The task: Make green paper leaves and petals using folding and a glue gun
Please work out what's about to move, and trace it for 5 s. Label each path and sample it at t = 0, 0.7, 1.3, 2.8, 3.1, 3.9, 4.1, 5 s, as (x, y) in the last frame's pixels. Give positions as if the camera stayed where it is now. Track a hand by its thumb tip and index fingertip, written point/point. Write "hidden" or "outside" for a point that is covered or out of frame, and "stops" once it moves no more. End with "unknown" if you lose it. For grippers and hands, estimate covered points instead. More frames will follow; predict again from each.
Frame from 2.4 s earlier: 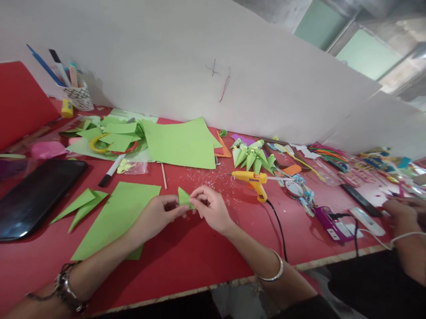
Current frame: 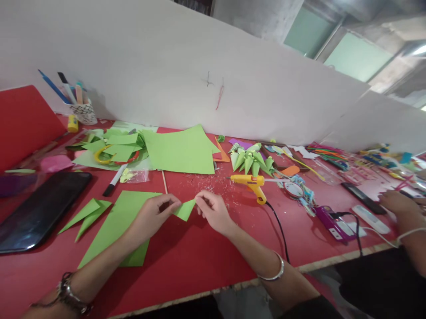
small folded green paper petal: (186, 210) (185, 229) (185, 219) (167, 188) stops
green rectangular paper sheet: (123, 223) (123, 223) (123, 223) (139, 237) (168, 239) (193, 236) (192, 235) (189, 233)
left hand: (181, 202)/(179, 211) (188, 213)/(175, 226) (184, 213)/(185, 203) (110, 290)/(130, 271) (156, 273)/(170, 260) (183, 255)/(192, 218) (188, 245)/(191, 213) (187, 250)/(189, 208)
right hand: (196, 198)/(196, 207) (188, 214)/(197, 222) (189, 211)/(205, 220) (177, 219)/(169, 196) (187, 251)/(178, 249) (204, 234)/(207, 236) (196, 227)/(201, 228) (191, 219)/(196, 220)

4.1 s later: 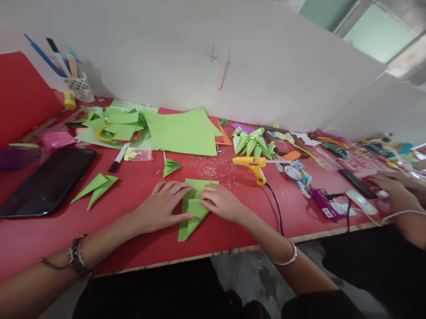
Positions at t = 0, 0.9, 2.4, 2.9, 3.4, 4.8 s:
left hand: (191, 216)/(194, 190) (191, 221)/(192, 186) (188, 224)/(189, 187) (188, 231)/(190, 187) (186, 233)/(189, 191) (184, 233)/(185, 196)

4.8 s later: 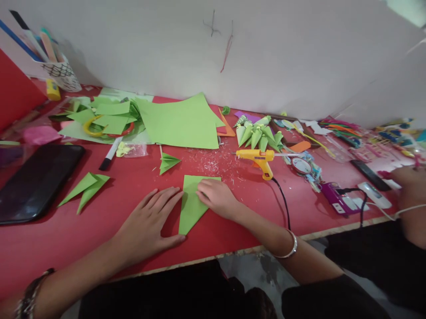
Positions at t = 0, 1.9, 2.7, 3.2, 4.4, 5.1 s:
left hand: (183, 235)/(183, 195) (159, 266)/(189, 236) (188, 220)/(194, 209) (187, 230)/(193, 207) (184, 236)/(198, 216) (183, 237)/(197, 212)

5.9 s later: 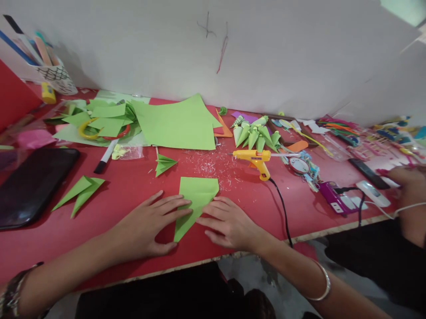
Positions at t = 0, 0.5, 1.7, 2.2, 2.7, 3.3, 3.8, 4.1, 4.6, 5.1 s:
green rectangular paper sheet: (194, 200) (196, 201) (197, 197) (205, 208) (187, 228) (190, 215) (190, 210) (189, 209) (190, 207) (186, 211)
left hand: (175, 242)/(193, 212) (176, 243)/(194, 212) (182, 221)/(198, 198) (183, 204)/(189, 206) (175, 211)/(184, 211) (176, 231)/(182, 230) (180, 226)/(170, 228) (173, 223)/(178, 210) (167, 231)/(189, 225) (144, 265)/(170, 229)
right hand: (206, 233)/(196, 222) (222, 208)/(215, 200) (211, 188)/(199, 171) (218, 223)/(207, 192) (210, 226)/(201, 222) (197, 233)/(194, 227) (191, 224)/(200, 219) (191, 220)/(201, 217) (191, 218)/(200, 217) (191, 220)/(194, 205)

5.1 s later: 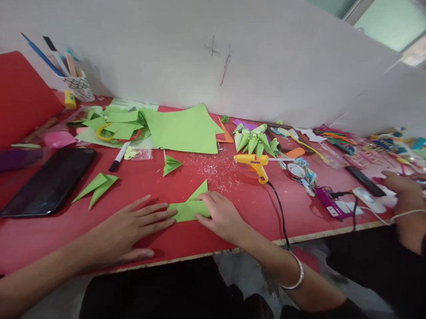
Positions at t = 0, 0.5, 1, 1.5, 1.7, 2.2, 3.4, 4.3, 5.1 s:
green rectangular paper sheet: (190, 207) (189, 208) (194, 207) (190, 207) (186, 211) (195, 195) (191, 212) (191, 177) (177, 197)
left hand: (153, 253)/(177, 222) (154, 251)/(177, 223) (154, 248)/(177, 223) (165, 235)/(179, 207) (173, 223)/(183, 197) (184, 200)/(182, 202) unknown
right hand: (195, 215)/(197, 202) (189, 219)/(194, 195) (214, 214)/(213, 194) (201, 217)/(192, 199) (202, 207)/(189, 197) (201, 195)/(196, 185) (186, 200)/(193, 202) (198, 181)/(195, 174) (197, 178)/(202, 187)

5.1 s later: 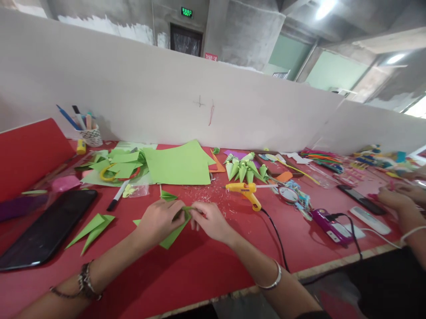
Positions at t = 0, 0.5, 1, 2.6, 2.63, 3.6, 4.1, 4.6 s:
green rectangular paper sheet: (172, 232) (169, 224) (166, 219) (171, 233) (171, 233) (178, 215) (178, 198) (186, 211)
left hand: (178, 210)/(178, 214) (145, 214)/(142, 221) (131, 198)/(130, 204) unknown
right hand: (191, 211)/(196, 220) (191, 209)/(198, 220) (192, 209)/(200, 220) (191, 215)/(193, 220) (190, 216)/(194, 224) (206, 202)/(211, 219) (203, 209)/(192, 205) (190, 219)/(192, 213)

